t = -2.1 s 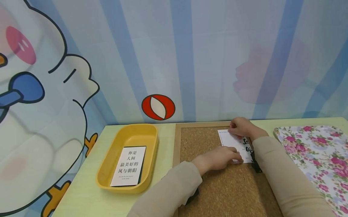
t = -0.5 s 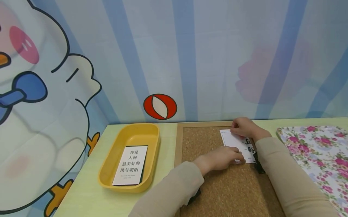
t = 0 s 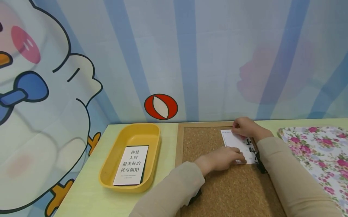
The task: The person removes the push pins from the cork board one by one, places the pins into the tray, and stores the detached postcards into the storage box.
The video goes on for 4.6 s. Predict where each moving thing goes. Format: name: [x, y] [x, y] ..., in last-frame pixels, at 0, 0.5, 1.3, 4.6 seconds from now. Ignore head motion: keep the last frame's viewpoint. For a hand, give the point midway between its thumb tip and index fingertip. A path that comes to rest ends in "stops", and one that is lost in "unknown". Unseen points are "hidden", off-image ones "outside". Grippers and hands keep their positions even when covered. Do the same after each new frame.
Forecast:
small push pin: [233, 128] [235, 128] [247, 128] hidden
right hand: [228, 129] [230, 129] [241, 128] [295, 143]

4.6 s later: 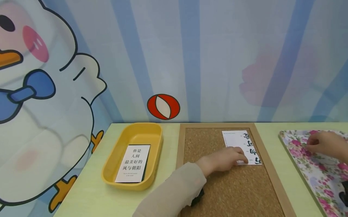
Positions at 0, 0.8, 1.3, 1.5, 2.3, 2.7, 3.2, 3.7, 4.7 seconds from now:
left hand: [237, 158] [220, 146] [175, 143] [157, 143] [116, 148] [116, 149] stops
right hand: [295, 146] [263, 136] [248, 138] [244, 139] [241, 140] [240, 141] [240, 137] stops

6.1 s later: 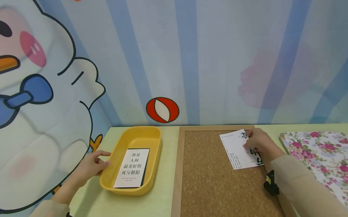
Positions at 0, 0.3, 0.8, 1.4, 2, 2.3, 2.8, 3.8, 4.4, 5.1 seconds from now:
white postcard with dark calligraphy: [240, 149] [239, 149] [236, 149] [234, 146] [228, 143] [223, 141] [214, 141] [195, 142] [185, 141] [179, 140]
right hand: [240, 141] [240, 140] [238, 138] [233, 136] [227, 134] [223, 132] [215, 131] [199, 133] [191, 132] [186, 130]

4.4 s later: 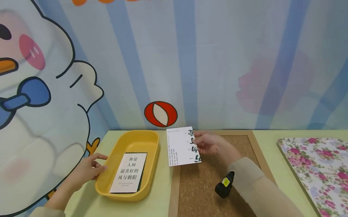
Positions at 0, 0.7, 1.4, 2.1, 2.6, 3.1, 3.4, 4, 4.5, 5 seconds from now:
white postcard with dark calligraphy: [183, 146] [177, 144] [169, 145] [159, 148] [148, 148] [133, 151] [127, 156] [119, 164] [121, 164] [122, 166]
right hand: [189, 137] [184, 135] [177, 134] [169, 136] [159, 138] [148, 140] [142, 144] [135, 151] stops

